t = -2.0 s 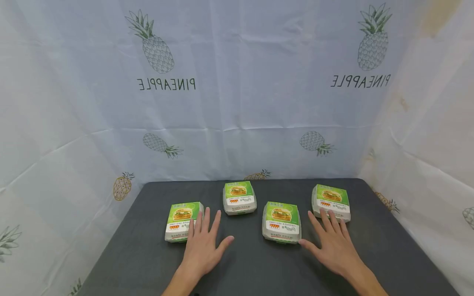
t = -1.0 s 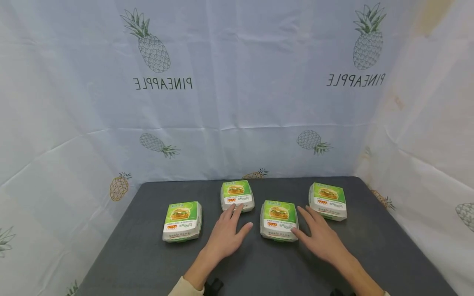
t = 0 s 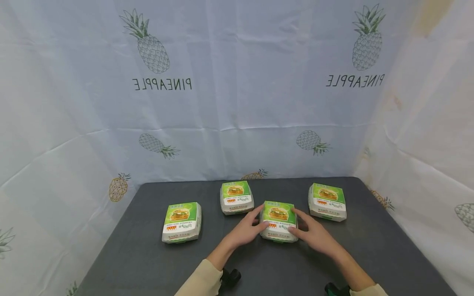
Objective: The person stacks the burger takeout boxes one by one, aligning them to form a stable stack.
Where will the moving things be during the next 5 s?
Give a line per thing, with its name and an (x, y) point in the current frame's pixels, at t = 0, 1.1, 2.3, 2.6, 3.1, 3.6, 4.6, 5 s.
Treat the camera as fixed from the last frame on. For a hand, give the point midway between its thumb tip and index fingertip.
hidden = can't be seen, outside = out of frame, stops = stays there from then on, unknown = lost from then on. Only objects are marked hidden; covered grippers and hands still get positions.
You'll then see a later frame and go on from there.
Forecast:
green and white burger box: (278, 221) (266, 229) (257, 244) stops
left hand: (267, 216) (255, 228) (245, 241) stops
right hand: (292, 220) (278, 228) (272, 241) (271, 241) (272, 241) (271, 241) (303, 223) (323, 208)

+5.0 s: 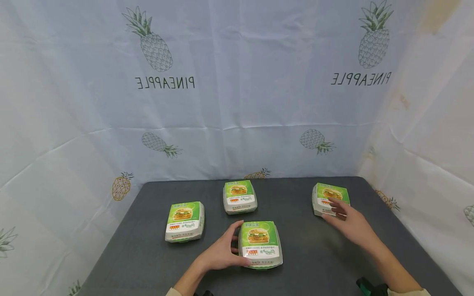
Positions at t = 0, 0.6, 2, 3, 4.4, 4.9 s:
green and white burger box: (331, 201) (331, 202) (327, 204) (307, 210) (279, 224) (270, 228)
right hand: (328, 209) (342, 200) (335, 206) (317, 213) (287, 228) (283, 230)

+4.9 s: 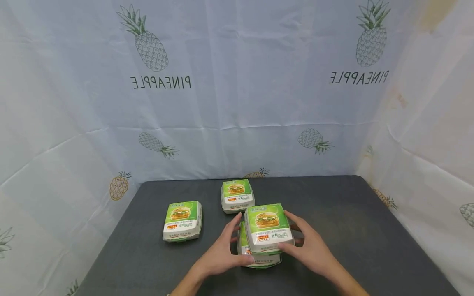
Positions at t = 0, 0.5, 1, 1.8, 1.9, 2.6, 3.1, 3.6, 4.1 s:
left hand: (246, 234) (245, 231) (245, 229) (244, 229) (243, 229) (227, 208) (224, 192) (229, 191) (233, 195)

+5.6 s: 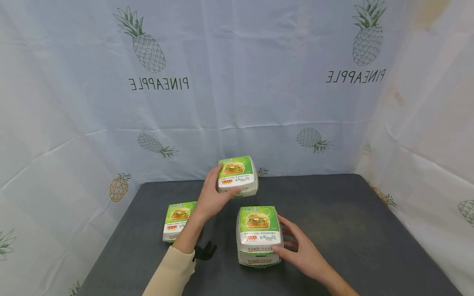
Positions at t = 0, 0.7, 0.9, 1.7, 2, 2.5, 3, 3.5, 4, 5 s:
green and white burger box: (238, 177) (245, 189) (247, 193) (254, 207) (256, 209) (259, 212) stops
left hand: (229, 177) (237, 191) (239, 194) (246, 208) (249, 210) (251, 213) (247, 212) (247, 213) (246, 213) (207, 208)
right hand: (276, 232) (277, 232) (277, 232) (283, 226) (284, 219) (281, 212) stops

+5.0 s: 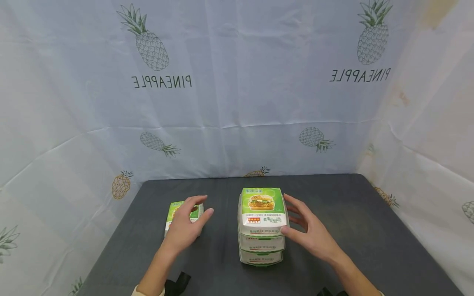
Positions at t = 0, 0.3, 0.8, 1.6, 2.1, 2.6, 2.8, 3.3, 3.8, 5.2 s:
green and white burger box: (182, 214) (182, 214) (182, 214) (187, 217) (194, 208) (202, 196) (204, 192) (209, 185) (218, 183) (249, 186)
left hand: (209, 207) (191, 205) (178, 214) (179, 218) (185, 209) (193, 198) (195, 195) (199, 188) (208, 186) (244, 185)
right hand: (285, 213) (284, 212) (284, 213) (283, 213) (284, 213) (283, 213) (283, 214) (282, 214) (283, 214) (278, 196)

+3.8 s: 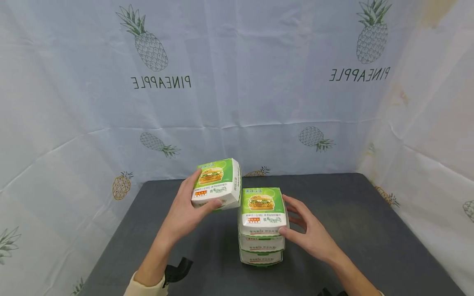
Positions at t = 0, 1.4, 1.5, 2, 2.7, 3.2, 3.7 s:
green and white burger box: (217, 183) (248, 186) (250, 185) (257, 185) (263, 191) stops
left hand: (208, 186) (244, 185) (246, 185) (246, 186) (246, 192) stops
right hand: (283, 214) (278, 196) (276, 195) (281, 192) (285, 197) stops

